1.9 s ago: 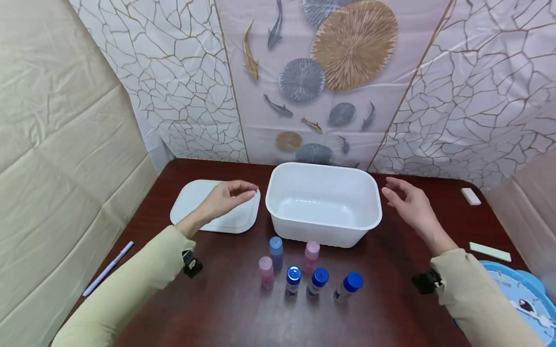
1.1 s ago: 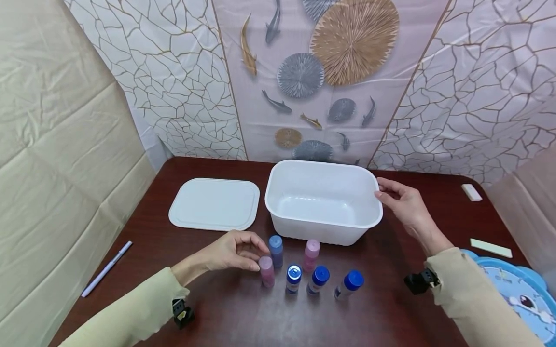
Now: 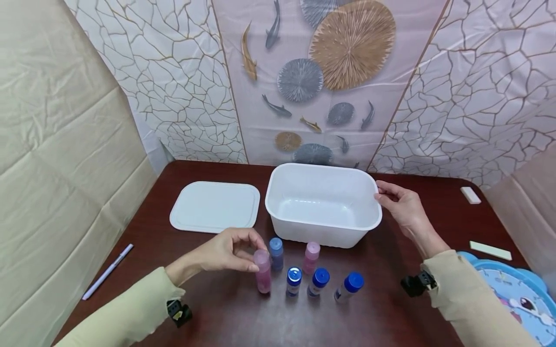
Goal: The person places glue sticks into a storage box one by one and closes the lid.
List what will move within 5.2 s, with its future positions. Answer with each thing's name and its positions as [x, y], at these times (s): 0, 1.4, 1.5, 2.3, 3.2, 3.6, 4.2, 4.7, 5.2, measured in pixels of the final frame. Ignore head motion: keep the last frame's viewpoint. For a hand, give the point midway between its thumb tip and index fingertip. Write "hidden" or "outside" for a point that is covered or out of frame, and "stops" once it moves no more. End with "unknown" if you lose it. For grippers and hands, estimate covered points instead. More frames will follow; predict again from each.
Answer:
pink glue stick: [262, 271] [354, 179] [355, 179] [353, 197] [353, 196] [358, 192] stops
left hand: [267, 259] [362, 166] [362, 168] [358, 188] [359, 185] [360, 169] [294, 226] [287, 246] [286, 252]

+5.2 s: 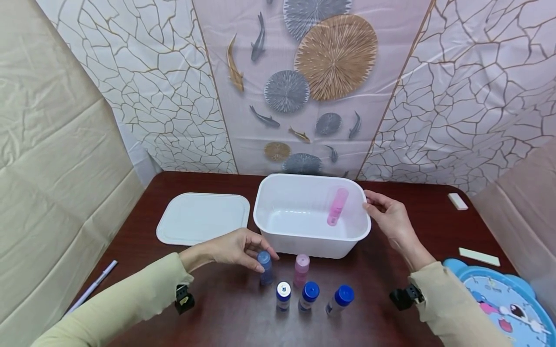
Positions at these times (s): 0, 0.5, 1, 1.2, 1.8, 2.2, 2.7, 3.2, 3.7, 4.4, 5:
light blue glue stick: [265, 268] [269, 230] [317, 207] [327, 216] [336, 223] [338, 225] stops
left hand: [275, 263] [282, 213] [329, 193] [341, 206] [349, 220] [351, 222] [353, 224] [349, 214] [311, 235] [287, 280] [292, 295]

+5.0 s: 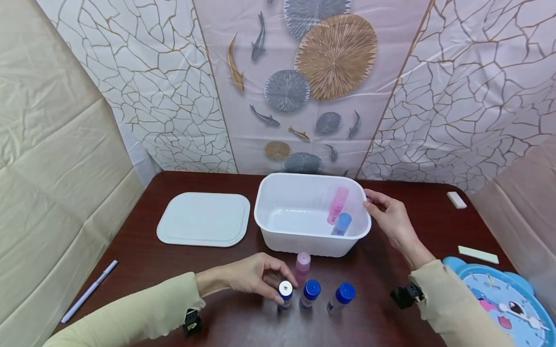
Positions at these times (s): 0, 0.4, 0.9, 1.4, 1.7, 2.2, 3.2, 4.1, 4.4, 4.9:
white glue stick with blue cap: [285, 294] [278, 288] [299, 197] [313, 204] [316, 204] [318, 205] stops
left hand: [293, 294] [291, 271] [305, 182] [323, 194] [326, 194] [327, 196] [326, 192] [308, 243] [309, 254] [313, 258]

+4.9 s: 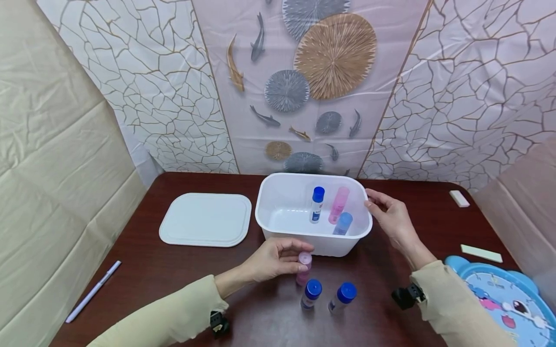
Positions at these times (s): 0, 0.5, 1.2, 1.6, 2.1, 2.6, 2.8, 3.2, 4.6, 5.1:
pink glue stick: [303, 268] [301, 270] [308, 206] [316, 212] [317, 217] stops
left hand: [314, 258] [314, 263] [318, 190] [327, 202] [328, 212] [328, 215] [328, 215] [328, 214] [322, 283] [323, 294]

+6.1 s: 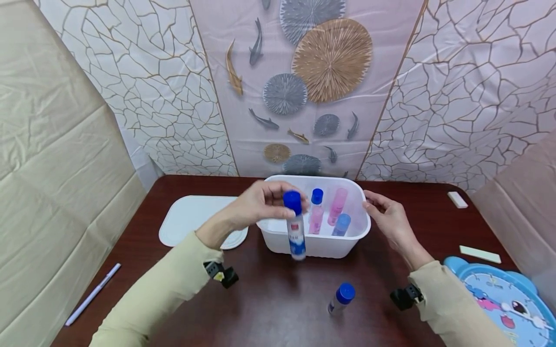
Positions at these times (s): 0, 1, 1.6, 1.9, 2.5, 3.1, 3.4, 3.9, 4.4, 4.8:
white glue stick with blue cap: [295, 225] [291, 197] stops
left hand: [306, 208] [302, 191] [304, 198] [304, 199] [303, 190] [314, 203] [341, 248] [357, 280] [356, 295] [355, 300]

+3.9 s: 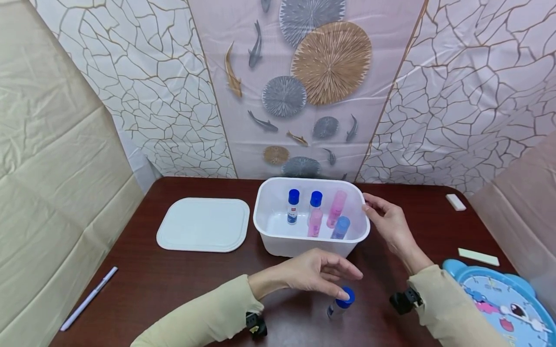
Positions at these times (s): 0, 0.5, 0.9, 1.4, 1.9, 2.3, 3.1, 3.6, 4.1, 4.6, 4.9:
white glue stick with blue cap: [341, 302] [341, 302] [341, 302] [337, 301] [316, 230] [292, 198] [290, 216] [290, 221] stops
left hand: [356, 283] [355, 298] [354, 304] [353, 296] [327, 215] [302, 184] [303, 213] [301, 220] [301, 221] [301, 212] [277, 192]

